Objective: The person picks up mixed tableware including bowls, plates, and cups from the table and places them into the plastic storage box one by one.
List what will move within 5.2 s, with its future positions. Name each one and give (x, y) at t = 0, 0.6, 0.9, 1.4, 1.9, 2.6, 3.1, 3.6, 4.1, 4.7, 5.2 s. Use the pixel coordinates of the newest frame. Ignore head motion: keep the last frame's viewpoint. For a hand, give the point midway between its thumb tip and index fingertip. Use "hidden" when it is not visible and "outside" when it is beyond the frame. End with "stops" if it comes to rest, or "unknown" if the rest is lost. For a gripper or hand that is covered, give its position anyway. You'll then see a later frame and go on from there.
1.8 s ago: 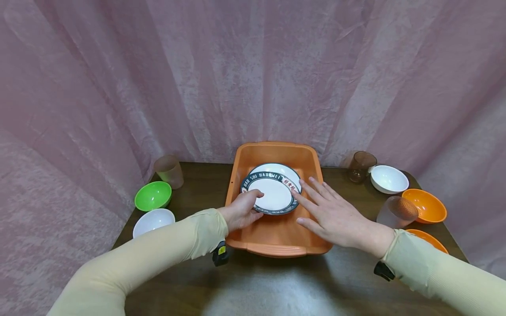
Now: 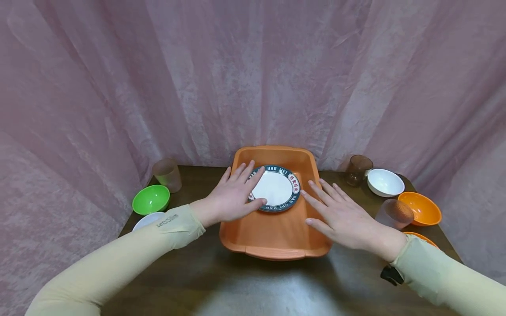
white bowl: (148, 221) (148, 221) (148, 221) (148, 221) (148, 221) (148, 221) (148, 221) (148, 221) (158, 228) (159, 229) (157, 232)
left hand: (262, 183) (246, 206) (249, 213) unknown
right hand: (300, 205) (308, 205) (306, 210) (302, 213) (281, 211) (224, 214) (188, 223) unknown

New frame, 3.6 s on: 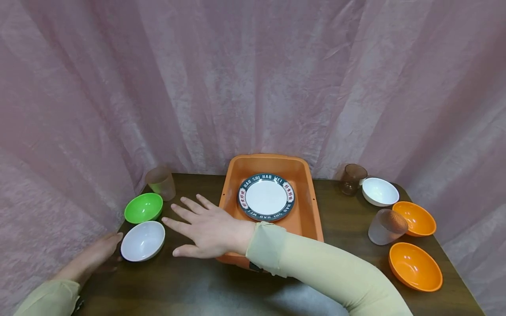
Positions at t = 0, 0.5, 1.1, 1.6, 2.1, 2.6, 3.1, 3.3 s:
white bowl: (143, 241) (143, 241) (143, 241) (140, 245) (145, 237) (153, 216) (197, 202) (219, 199)
left hand: (122, 234) (128, 237) (129, 238) (131, 238) (137, 226) (151, 203) (192, 190) (212, 187)

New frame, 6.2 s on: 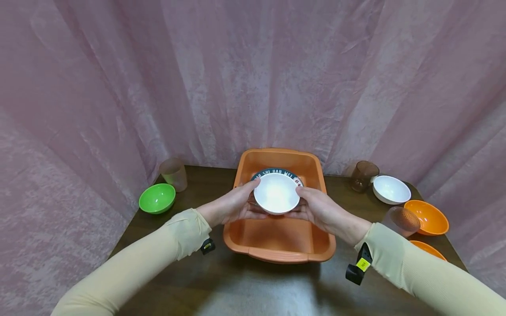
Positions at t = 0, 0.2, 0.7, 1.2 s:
white bowl: (277, 193) (279, 188) (282, 172) (276, 169)
left hand: (261, 181) (258, 179) (258, 190) (270, 215)
right hand: (289, 189) (292, 184) (294, 170) (287, 168)

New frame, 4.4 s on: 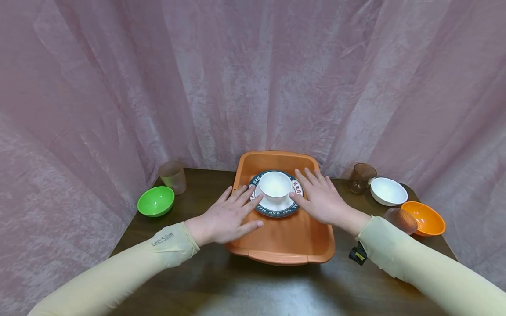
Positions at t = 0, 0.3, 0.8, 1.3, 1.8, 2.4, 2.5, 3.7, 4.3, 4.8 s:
right hand: (290, 181) (297, 194) (304, 208) (294, 208) (267, 203) unknown

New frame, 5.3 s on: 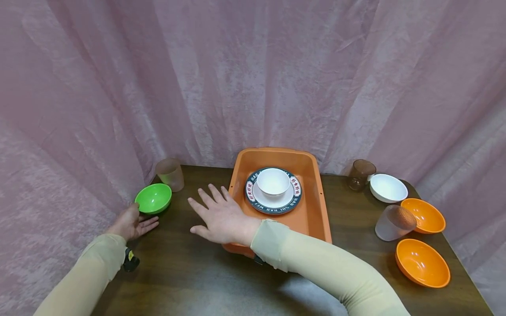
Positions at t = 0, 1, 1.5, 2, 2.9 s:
green bowl: (153, 199) (154, 203) (160, 196) (181, 188) (248, 196)
left hand: (139, 203) (138, 202) (149, 192) (170, 182) (237, 184)

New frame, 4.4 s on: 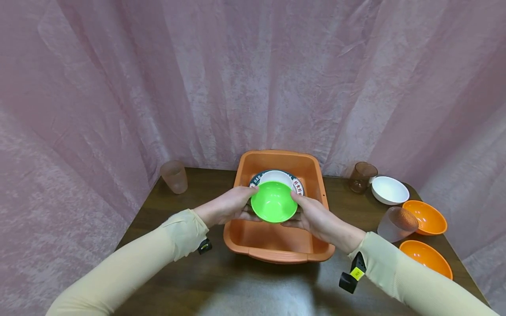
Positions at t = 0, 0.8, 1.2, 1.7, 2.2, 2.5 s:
green bowl: (274, 202) (276, 205) (278, 204) (282, 194) (283, 176) (284, 174)
right hand: (284, 194) (284, 199) (286, 196) (291, 187) (293, 172) (294, 169)

